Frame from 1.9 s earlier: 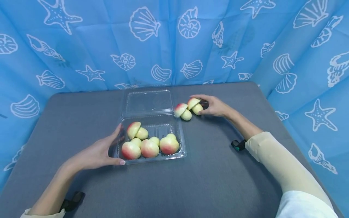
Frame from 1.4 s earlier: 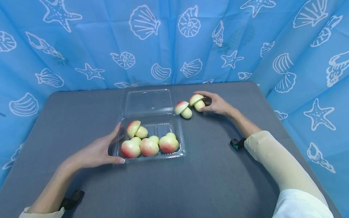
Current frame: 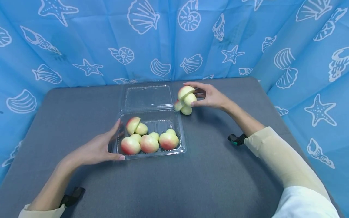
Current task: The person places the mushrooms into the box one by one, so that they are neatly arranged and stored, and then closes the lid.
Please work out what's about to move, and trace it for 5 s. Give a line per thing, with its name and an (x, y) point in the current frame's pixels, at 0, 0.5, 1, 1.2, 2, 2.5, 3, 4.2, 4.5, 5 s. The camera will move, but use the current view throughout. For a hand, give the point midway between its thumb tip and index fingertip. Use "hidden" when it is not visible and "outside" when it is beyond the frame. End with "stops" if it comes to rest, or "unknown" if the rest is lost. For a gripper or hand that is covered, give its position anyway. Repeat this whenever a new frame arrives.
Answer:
yellow and red toy mushroom: (187, 95) (174, 103) (164, 109) (161, 111) (154, 119) (153, 122) (155, 123) stops
right hand: (190, 95) (177, 103) (167, 108) (164, 111) (158, 120) (156, 123) (157, 124) (165, 115) (170, 113) (180, 108)

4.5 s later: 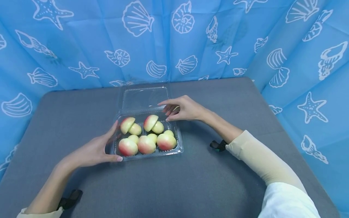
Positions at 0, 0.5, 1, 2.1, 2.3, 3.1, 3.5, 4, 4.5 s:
yellow and red toy mushroom: (176, 110) (176, 110) (176, 110) (179, 106) (180, 106) (181, 103) (178, 107) (172, 112) (164, 119)
right hand: (166, 113) (175, 109) (184, 104) (184, 107) (184, 107) (186, 104) (182, 107) (175, 113) (168, 119)

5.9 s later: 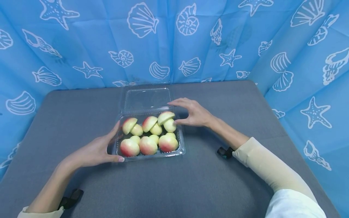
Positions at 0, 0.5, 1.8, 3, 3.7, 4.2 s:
right hand: (174, 114) (179, 107) (180, 103) (189, 109) (188, 114) (187, 118)

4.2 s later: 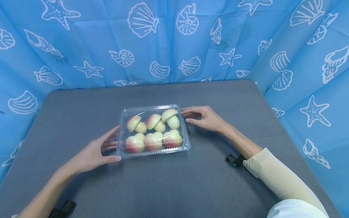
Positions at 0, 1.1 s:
right hand: (187, 117) (188, 129)

